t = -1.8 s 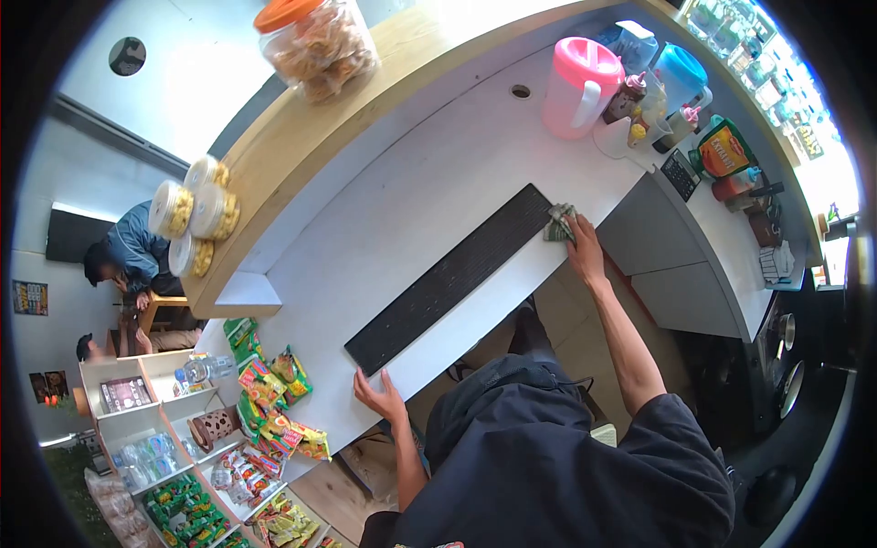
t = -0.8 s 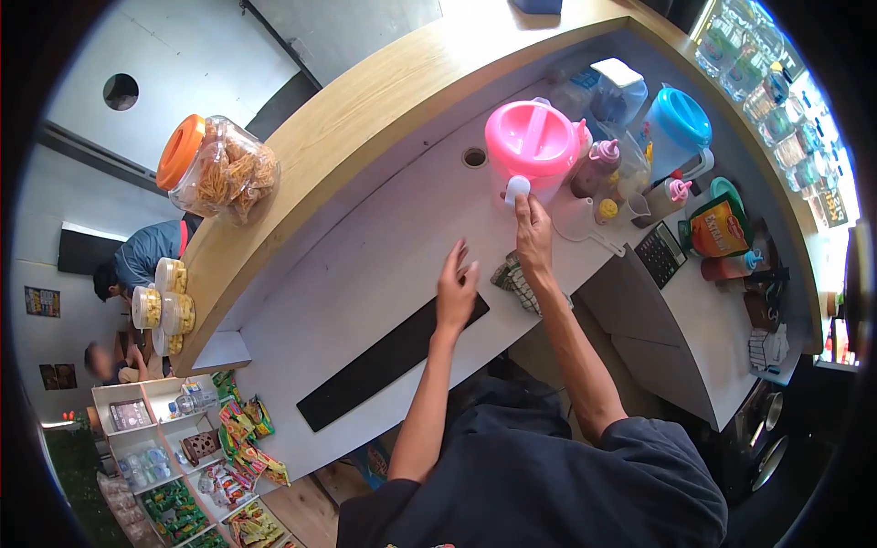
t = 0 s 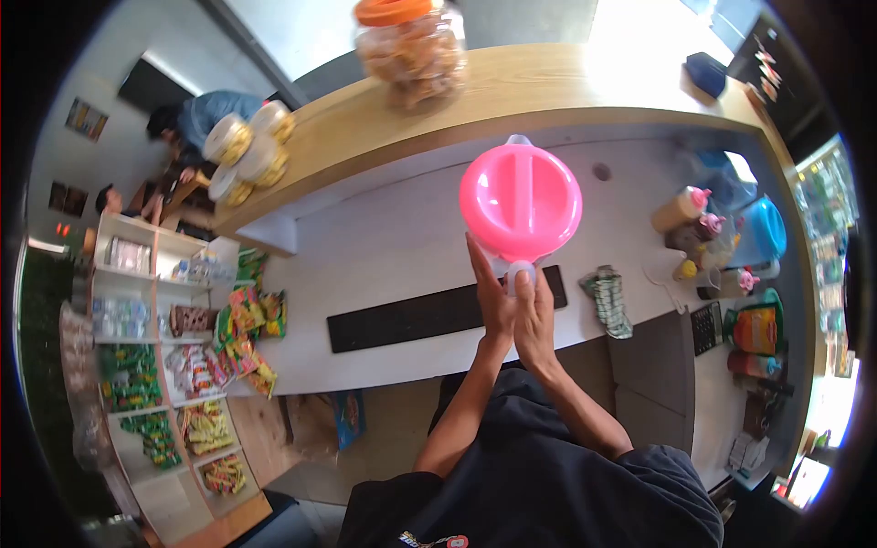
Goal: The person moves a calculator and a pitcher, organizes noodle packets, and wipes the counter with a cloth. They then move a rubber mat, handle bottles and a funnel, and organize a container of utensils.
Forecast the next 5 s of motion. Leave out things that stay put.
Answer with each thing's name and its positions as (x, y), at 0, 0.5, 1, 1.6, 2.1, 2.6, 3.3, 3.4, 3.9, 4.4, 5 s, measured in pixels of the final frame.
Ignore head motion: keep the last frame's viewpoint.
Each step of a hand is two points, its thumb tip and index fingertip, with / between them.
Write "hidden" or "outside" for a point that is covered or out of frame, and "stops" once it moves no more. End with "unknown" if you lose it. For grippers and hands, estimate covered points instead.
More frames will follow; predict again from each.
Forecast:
pitcher with pink lid: (519, 210) (326, 255) (332, 246) (335, 237) (328, 246) stops
tan sauce squeeze bottle with pink cap: (678, 210) (678, 210) (678, 210) (678, 210) (678, 210) (678, 210) (677, 207) (676, 207) (660, 202) (488, 194) (437, 204)
dark sauce squeeze bottle with pink cap: (692, 233) (692, 233) (692, 233) (692, 233) (692, 233) (692, 233) (695, 233) (695, 234) (696, 209) (532, 177) (471, 184)
left hand: (532, 270)/(468, 237) (343, 293)/(306, 288) (344, 285)/(308, 275) (356, 277)/(319, 266) (398, 315)/(382, 301) (622, 238)/(619, 226) (693, 218)/(689, 188) (693, 218)/(688, 189) (680, 213)/(666, 182) (513, 198)/(478, 177) (450, 207)/(426, 188)
right hand: (520, 271)/(509, 260) (317, 302)/(326, 307) (311, 290)/(322, 295) (316, 282)/(327, 284) (441, 289)/(448, 285) (682, 265)/(690, 264) (696, 234)/(716, 232) (696, 232)/(716, 231) (691, 213)/(713, 201) (526, 193)/(547, 155) (460, 199)/(481, 167)

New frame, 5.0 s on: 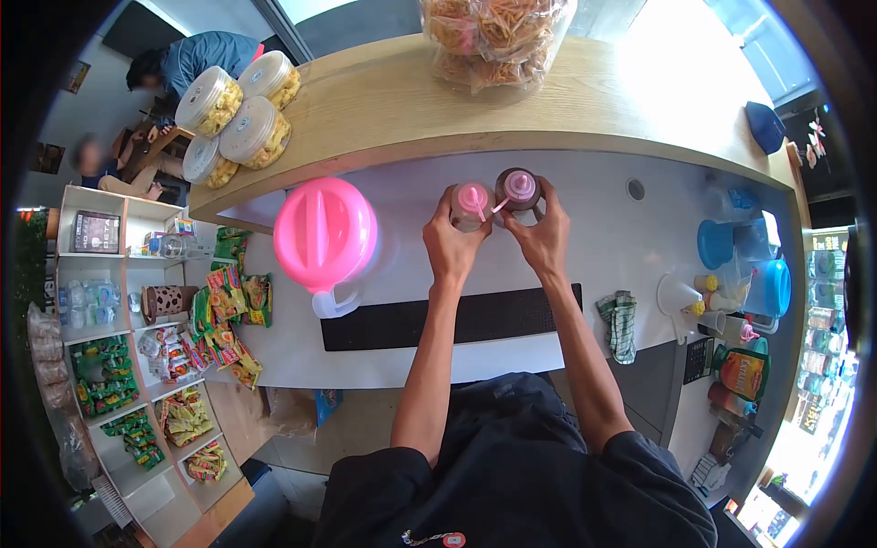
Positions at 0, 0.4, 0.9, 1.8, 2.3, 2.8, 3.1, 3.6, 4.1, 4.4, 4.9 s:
tan sauce squeeze bottle with pink cap: (470, 205) (476, 205) (473, 204) (455, 167) (462, 160) stops
dark sauce squeeze bottle with pink cap: (517, 192) (521, 196) (516, 205) (490, 166) (496, 157) stops
grayish squeeze bottle with pink cap: (732, 329) (732, 329) (732, 329) (732, 329) (732, 329) (732, 329) (732, 329) (735, 330) (764, 346) (786, 312) (611, 199)
left hand: (489, 216)/(463, 187) (493, 218)/(465, 185) (488, 227)/(460, 200) (475, 168)/(449, 153) (508, 250)/(502, 245) (681, 333)/(678, 323) (732, 333)/(737, 325) (734, 331)/(740, 316) (753, 350)/(765, 329) (770, 325)/(784, 292) (614, 232)/(593, 189)
right hand: (504, 211)/(534, 176) (507, 214)/(536, 181) (505, 232)/(528, 202) (487, 162)/(501, 152) (524, 243)/(538, 226) (686, 333)/(695, 327) (732, 349)/(742, 357) (726, 334)/(742, 338) (752, 347)/(771, 349) (768, 312)/(791, 307) (594, 220)/(617, 184)

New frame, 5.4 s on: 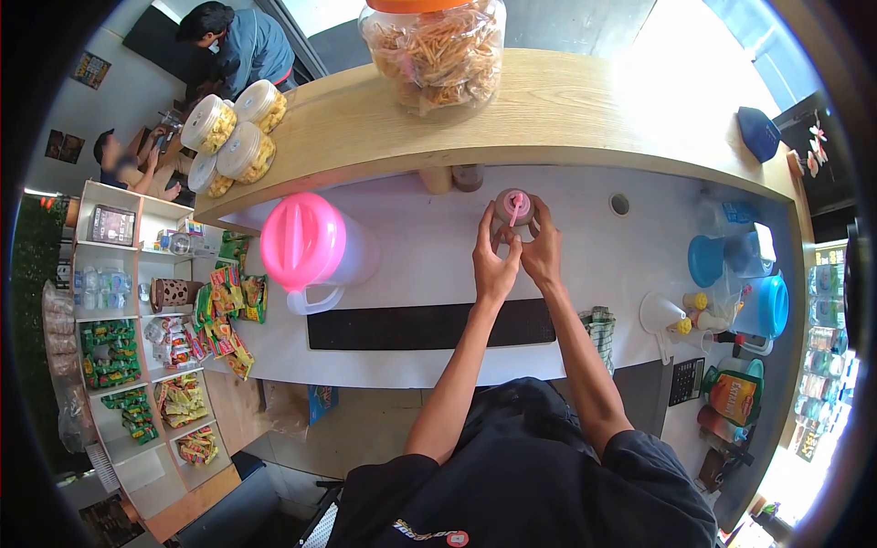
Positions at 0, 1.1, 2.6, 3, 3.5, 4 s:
grayish squeeze bottle with pink cap: (513, 211) (499, 176) (525, 175) stops
clear plastic bag with white contents: (719, 306) (719, 306) (723, 303) (726, 301) (735, 298) (751, 254)
small dark bottle with red cap: (730, 337) (730, 337) (725, 337) (727, 337) (738, 354) (773, 325)
left hand: (518, 236)/(493, 203) (444, 340)/(441, 325) (722, 334)/(721, 314) (724, 332)/(722, 317) (735, 323)/(736, 311) (761, 282)/(757, 263)
right hand: (504, 226)/(529, 194) (496, 183)/(516, 166) (726, 339)/(735, 343) (732, 337)/(737, 339) (740, 350)/(747, 353) (777, 328)/(786, 328)

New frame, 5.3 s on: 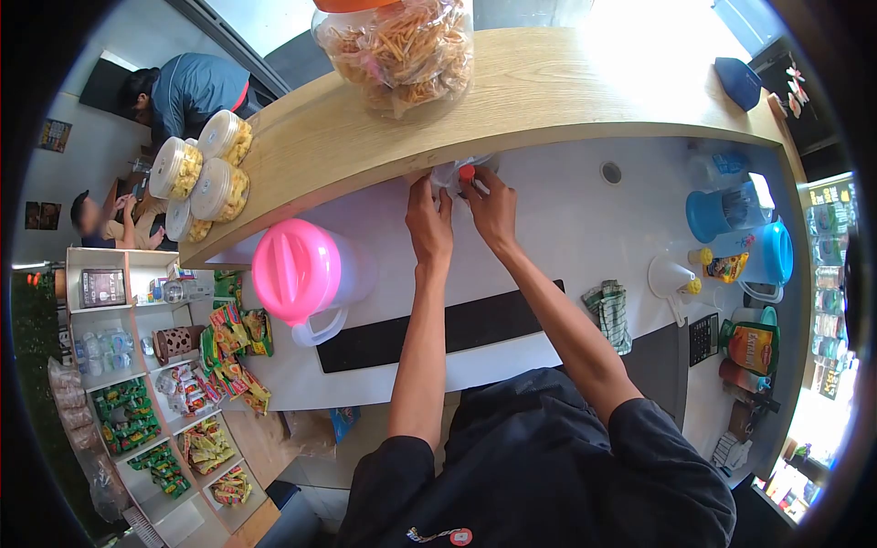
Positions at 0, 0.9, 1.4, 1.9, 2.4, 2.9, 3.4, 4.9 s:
clear plastic bag with white contents: (445, 177) (477, 170) (472, 171) (477, 162) stops
small dark bottle with red cap: (467, 177) (501, 165) (493, 166) (497, 176) stops
small shaker with yellow lid: (700, 256) (700, 256) (700, 256) (700, 256) (700, 256) (702, 257) (701, 263) (429, 216)
small shaker with yellow lid: (691, 286) (691, 286) (691, 286) (691, 286) (691, 286) (694, 284) (695, 283) (449, 207)
left hand: (442, 188)/(429, 168) (481, 173)/(468, 150) (476, 179)/(462, 163) (545, 261)/(543, 255) (699, 264)/(698, 257) (703, 264)/(716, 251) (703, 263)/(712, 258) (440, 220)/(420, 205)
right hand: (465, 182)/(470, 170) (499, 168)/(505, 158) (492, 174)/(500, 160) (574, 231)/(581, 218) (694, 300)/(700, 299) (688, 288)/(703, 289) (690, 284)/(703, 285) (444, 217)/(457, 196)

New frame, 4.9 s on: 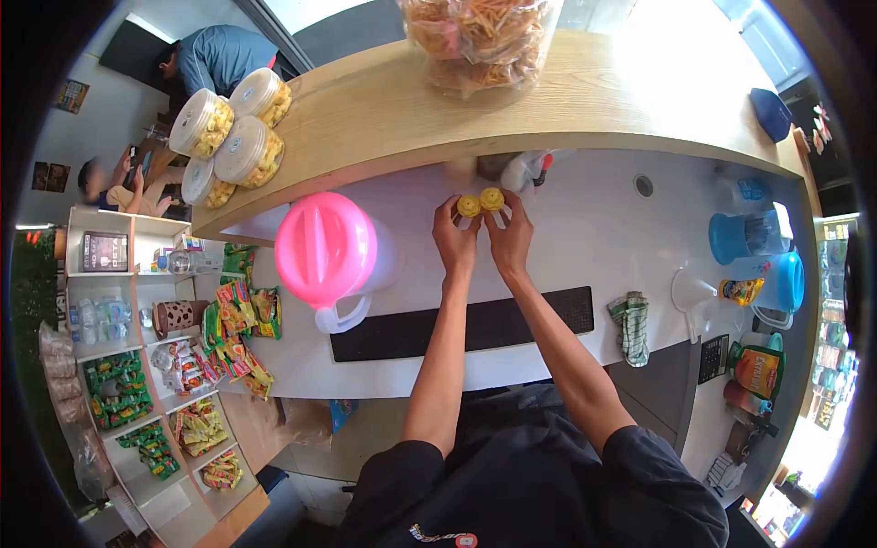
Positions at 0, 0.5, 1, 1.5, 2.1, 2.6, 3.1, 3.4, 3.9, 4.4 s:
small shaker with yellow lid: (469, 207) (465, 201) (462, 188) stops
small shaker with yellow lid: (491, 200) (489, 198) (485, 183) (482, 192) stops
small clear measuring cup: (723, 317) (723, 317) (723, 317) (723, 317) (723, 317) (726, 316) (730, 294) (732, 288) (736, 282) (738, 280)
left hand: (479, 213)/(460, 195) (470, 214)/(456, 198) (466, 206)/(452, 192) (532, 259)/(532, 255) (730, 310)/(731, 306) (726, 327)/(731, 301) (729, 302)/(732, 281) (730, 295)/(732, 274) (730, 290)/(732, 267) (728, 288)/(732, 264)
right hand: (484, 209)/(500, 190) (487, 212)/(502, 202) (487, 202)/(497, 195) (571, 256)/(576, 250) (727, 343)/(725, 344) (739, 317)/(744, 314) (731, 296)/(736, 294) (745, 295)/(750, 294) (733, 285)/(736, 278) (740, 280)/(736, 274)

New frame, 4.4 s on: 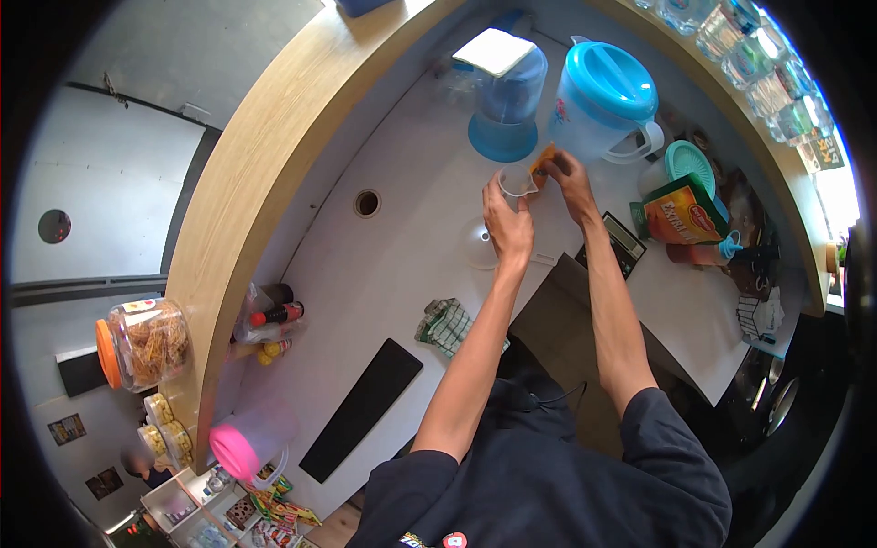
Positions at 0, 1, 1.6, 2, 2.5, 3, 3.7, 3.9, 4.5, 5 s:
small clear measuring cup: (515, 182) (244, 379) (260, 372) (264, 365) (269, 360) stops
small orange-yellow pouch: (544, 164) (281, 324) (284, 342) (292, 337) stops
translucent white funnel: (484, 242) (484, 242) (484, 242) (484, 242) (484, 242) (484, 242) (484, 246) (485, 244) (447, 267) (342, 389)
left hand: (522, 196)/(499, 171) (281, 352)/(259, 354) (289, 355)/(272, 353) (298, 353)/(285, 350) (304, 350)/(291, 346) (338, 361)/(332, 355) (497, 266)/(467, 227) (498, 263)/(474, 224) (462, 283)/(426, 251) (321, 412)/(322, 402)
right hand: (543, 159)/(540, 154) (290, 302)/(292, 298) (288, 324)/(289, 322) (300, 333)/(298, 314) (309, 333)/(308, 312) (328, 339)/(328, 313) (524, 261)/(530, 236) (525, 262)/(525, 242) (490, 267)/(480, 252) (346, 368)/(325, 368)

